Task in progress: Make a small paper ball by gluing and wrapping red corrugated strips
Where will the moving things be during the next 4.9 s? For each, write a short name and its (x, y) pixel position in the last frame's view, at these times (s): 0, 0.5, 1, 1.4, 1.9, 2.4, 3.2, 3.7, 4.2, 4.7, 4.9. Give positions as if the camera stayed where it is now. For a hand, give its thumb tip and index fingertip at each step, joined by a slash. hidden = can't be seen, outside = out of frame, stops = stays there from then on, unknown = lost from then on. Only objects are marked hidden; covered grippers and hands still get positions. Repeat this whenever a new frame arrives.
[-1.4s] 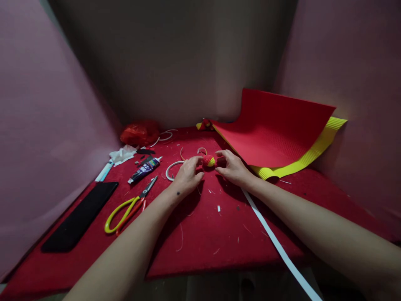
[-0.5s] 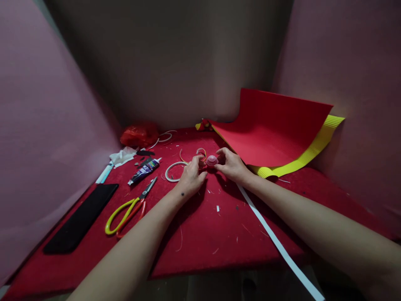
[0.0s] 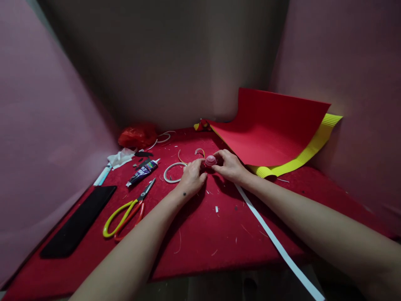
left hand: (209, 171)/(209, 162) (208, 171)/(208, 162) (205, 172)/(208, 163) (203, 172)/(207, 163) (206, 170)/(207, 164) (199, 167)/(197, 162) (199, 168)/(200, 165) (198, 167)/(198, 161) stops
right hand: (213, 165)/(213, 161) (213, 165)/(212, 157) (213, 164)/(214, 160) (213, 166)/(212, 155) (212, 166)/(212, 159) (209, 160)/(212, 151) (207, 161)/(206, 154) (205, 165)/(203, 157) (209, 165)/(207, 157) (206, 166)/(199, 154) (207, 166)/(201, 153)

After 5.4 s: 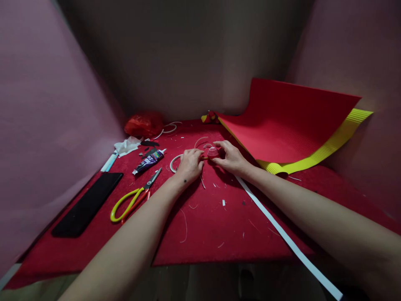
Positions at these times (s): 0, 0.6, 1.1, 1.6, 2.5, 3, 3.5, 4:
long white paper strip: (279, 229) (279, 229) (279, 229) (279, 229) (279, 229) (279, 229) (299, 240) (241, 195)
left hand: (204, 160)/(204, 153) (204, 161)/(204, 152) (204, 160)/(204, 156) (205, 160)/(205, 157) (188, 154)/(195, 141) (187, 146)/(191, 137) (214, 161)/(216, 146) (184, 171)/(179, 181)
right hand: (214, 159)/(211, 146) (215, 159)/(211, 147) (212, 156)/(210, 146) (209, 160)/(206, 148) (222, 158)/(215, 147) (240, 174)/(238, 173) (255, 191)/(246, 190) (229, 186)/(230, 185)

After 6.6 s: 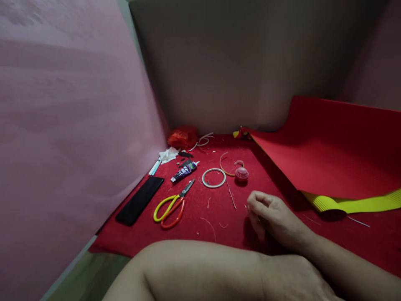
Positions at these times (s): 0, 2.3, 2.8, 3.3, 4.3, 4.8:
right hand: (246, 201)/(253, 215) (236, 217)/(240, 223) (236, 221)/(256, 236) (227, 225)/(221, 228) (228, 210)/(231, 228) (215, 237)/(226, 235)

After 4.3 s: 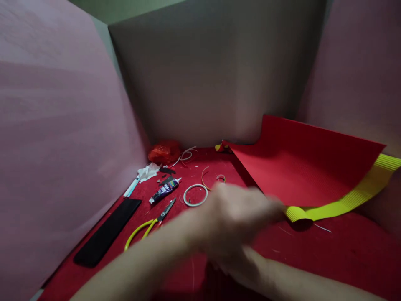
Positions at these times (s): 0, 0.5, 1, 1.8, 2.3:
small red paper strip: hidden hidden (217, 126) (273, 265) outside
left hand: (254, 199)/(254, 196) (209, 151)/(207, 150) (213, 125)/(212, 127) (273, 270)/(272, 278) outside
right hand: (209, 234)/(214, 254) (197, 267)/(209, 263) unknown

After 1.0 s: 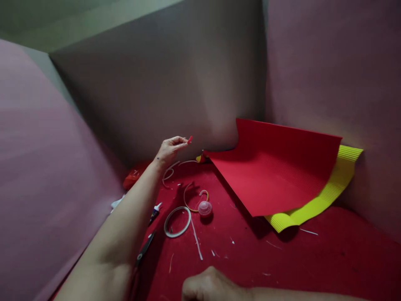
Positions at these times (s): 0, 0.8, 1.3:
small red paper strip: (190, 140) outside outside
left hand: (186, 140)/(186, 142) outside outside

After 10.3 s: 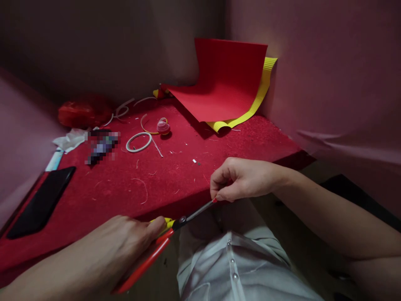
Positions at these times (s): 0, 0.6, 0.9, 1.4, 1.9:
left hand: (138, 241)/(154, 250) (131, 244)/(150, 247) (137, 243)/(146, 247) stops

